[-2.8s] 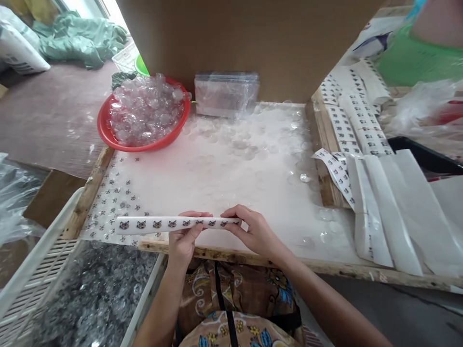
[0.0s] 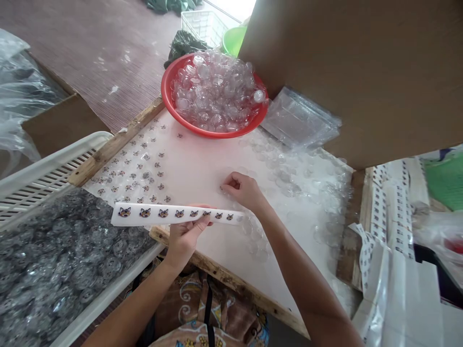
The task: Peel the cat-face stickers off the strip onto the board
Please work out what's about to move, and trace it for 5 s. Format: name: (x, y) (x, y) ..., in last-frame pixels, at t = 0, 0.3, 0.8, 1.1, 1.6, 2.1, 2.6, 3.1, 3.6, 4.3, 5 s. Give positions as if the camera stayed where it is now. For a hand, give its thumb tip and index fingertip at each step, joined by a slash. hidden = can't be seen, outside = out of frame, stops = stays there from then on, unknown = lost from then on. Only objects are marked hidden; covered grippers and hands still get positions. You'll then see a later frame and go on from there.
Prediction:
white sticker backing strip: (177, 215) (177, 214) (174, 211) (176, 212) (187, 212) (185, 212) (185, 209) (186, 209) (185, 210) (187, 207) (192, 207)
cat-face sticker: (230, 217) (229, 216) (225, 210) (227, 210) (238, 193) (224, 193) (223, 199) stops
cat-face sticker: (218, 216) (217, 215) (214, 210) (216, 210) (223, 219) (222, 218) (221, 213) (244, 186) (230, 192) (231, 194) (231, 197)
cat-face sticker: (207, 214) (206, 213) (202, 208) (204, 210) (211, 216) (209, 215) (209, 210) (210, 211) (209, 212) (210, 208) (239, 176)
cat-face sticker: (194, 213) (193, 213) (189, 209) (190, 209) (199, 214) (196, 212) (196, 208) (198, 209) (196, 209) (199, 206) (203, 208)
cat-face sticker: (179, 213) (178, 212) (174, 209) (176, 210) (185, 210) (182, 210) (183, 207) (184, 206) (183, 207) (186, 204) (191, 205)
cat-face sticker: (163, 213) (162, 212) (159, 209) (159, 211) (169, 208) (167, 208) (168, 204) (169, 204) (168, 204) (172, 200) (177, 200)
cat-face sticker: (145, 212) (144, 211) (141, 210) (142, 211) (152, 205) (149, 206) (152, 202) (152, 200) (152, 201) (157, 198) (163, 196)
left hand: (209, 217)/(210, 210) (209, 215)/(210, 208) (204, 212)/(203, 202) (205, 213)/(204, 202) (215, 220)/(216, 213) (212, 218)/(211, 210) (210, 214)/(210, 204) (212, 216)/(212, 208) (213, 216)/(212, 208) (205, 210)/(205, 194) (208, 213)/(213, 200)
right hand: (225, 187)/(226, 189) (221, 186)/(220, 186) (226, 207)/(223, 205) (229, 211)/(225, 213) (240, 194)/(241, 196) (230, 191)/(224, 188) (225, 214)/(219, 217) (247, 187)/(248, 189) (236, 189)/(232, 184) (217, 211)/(210, 213) (242, 176)/(241, 178)

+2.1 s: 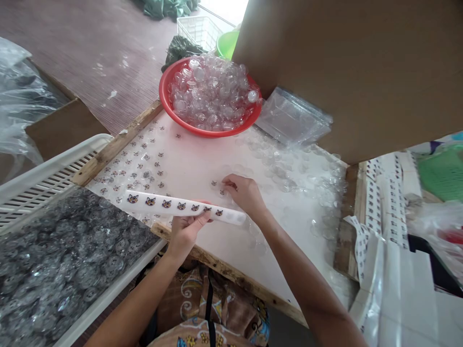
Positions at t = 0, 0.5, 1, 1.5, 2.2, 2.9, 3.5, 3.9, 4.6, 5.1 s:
white sticker backing strip: (184, 207) (184, 204) (185, 204) (184, 205) (186, 202) (191, 203) (194, 201) (199, 204) (197, 203) (199, 207)
cat-face sticker: (219, 212) (218, 207) (241, 183) (228, 188) stops
cat-face sticker: (207, 209) (207, 205) (208, 205) (207, 206) (208, 203) (236, 172) (230, 177) (226, 181) stops
cat-face sticker: (195, 207) (195, 203) (196, 204) (195, 204) (197, 201) (201, 204) (202, 203) (208, 206) (205, 205) (207, 208)
cat-face sticker: (181, 205) (182, 202) (184, 202) (182, 202) (185, 199) (190, 201) (191, 199) (196, 202) stops
cat-face sticker: (166, 203) (168, 200) (169, 200) (168, 200) (172, 196) (176, 196) (177, 194) (184, 196) (183, 197) (185, 200)
cat-face sticker: (150, 201) (152, 198) (152, 197) (152, 197) (157, 194) (162, 192) (164, 189) (171, 191) stops
left hand: (210, 212)/(209, 205) (208, 209)/(208, 200) (210, 210)/(210, 203) (210, 210)/(210, 204) (203, 204)/(203, 190) (206, 207)/(210, 196) (208, 207)/(206, 190) (219, 217)/(221, 212) (218, 215)/(222, 208) (220, 216)/(220, 199)
right hand: (227, 187)/(221, 185) (222, 208)/(216, 211) (243, 183)/(245, 185) (234, 186)/(229, 181) (215, 206)/(208, 208) (238, 173)/(237, 174) (221, 187)/(216, 184) (215, 207)/(206, 205) (210, 205)/(209, 208) (212, 208)/(212, 209)

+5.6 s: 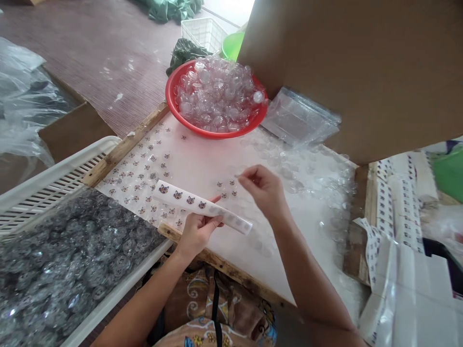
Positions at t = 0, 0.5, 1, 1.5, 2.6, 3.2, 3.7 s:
cat-face sticker: (237, 175) (230, 170) (226, 171) (221, 171) stops
cat-face sticker: (202, 204) (202, 205) (201, 205) (208, 205) (241, 163) (239, 173) (239, 173)
cat-face sticker: (190, 200) (190, 202) (188, 200) (188, 199) (186, 197) (192, 195) (250, 162)
left hand: (224, 216)/(222, 199) (224, 216)/(223, 201) (224, 216)/(224, 213) (223, 219)/(217, 224) (225, 216)/(222, 204) (224, 220)/(217, 228) (227, 218)/(224, 205)
right hand: (237, 178)/(240, 181) (234, 170)/(233, 170) (206, 186)/(204, 186) (203, 201)/(202, 202) (242, 166)/(239, 166) (194, 195)/(194, 197) (252, 162)/(253, 166)

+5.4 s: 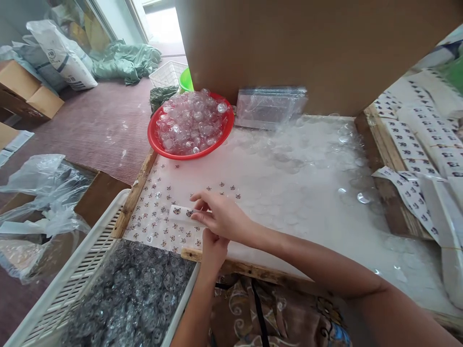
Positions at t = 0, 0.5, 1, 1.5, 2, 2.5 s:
white sticker backing strip: (206, 219) (207, 219) (208, 218) (223, 223) (219, 222) (223, 225)
cat-face sticker: (190, 213) (191, 214) (192, 211) (244, 173) (240, 179) (226, 182)
left hand: (232, 231)/(232, 231) (230, 232)/(231, 226) (231, 231)/(232, 223) (239, 227)/(236, 218) (238, 227)/(236, 218) (240, 231)/(238, 221)
right hand: (195, 214)/(192, 209) (196, 210)/(197, 212) (195, 213)/(193, 210) (245, 170)/(248, 172) (244, 178)/(243, 179) (237, 200)/(230, 178)

